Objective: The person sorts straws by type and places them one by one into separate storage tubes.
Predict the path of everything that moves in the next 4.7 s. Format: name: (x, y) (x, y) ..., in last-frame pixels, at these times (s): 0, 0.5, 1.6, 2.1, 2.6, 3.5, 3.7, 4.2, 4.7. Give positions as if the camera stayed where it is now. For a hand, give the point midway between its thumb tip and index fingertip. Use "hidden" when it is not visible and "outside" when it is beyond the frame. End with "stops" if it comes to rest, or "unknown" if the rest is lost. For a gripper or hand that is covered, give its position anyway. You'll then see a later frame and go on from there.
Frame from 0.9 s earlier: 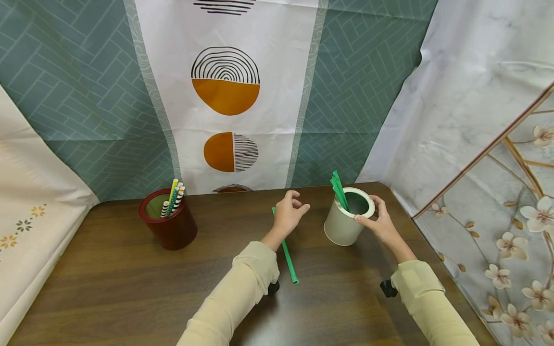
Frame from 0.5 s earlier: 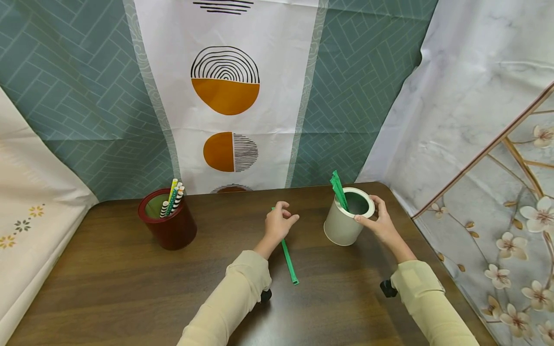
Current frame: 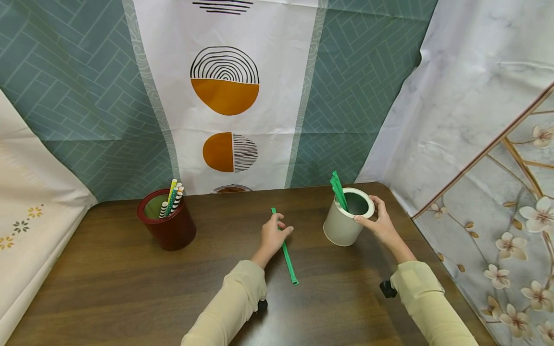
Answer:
green wrapped straw: (284, 244) (284, 244) (280, 246) (287, 234) (292, 207) (307, 178) (309, 174) (317, 175) (329, 186)
left hand: (285, 223) (282, 231) (277, 232) (282, 218) (286, 194) (298, 169) (300, 167) (310, 171) (323, 181)

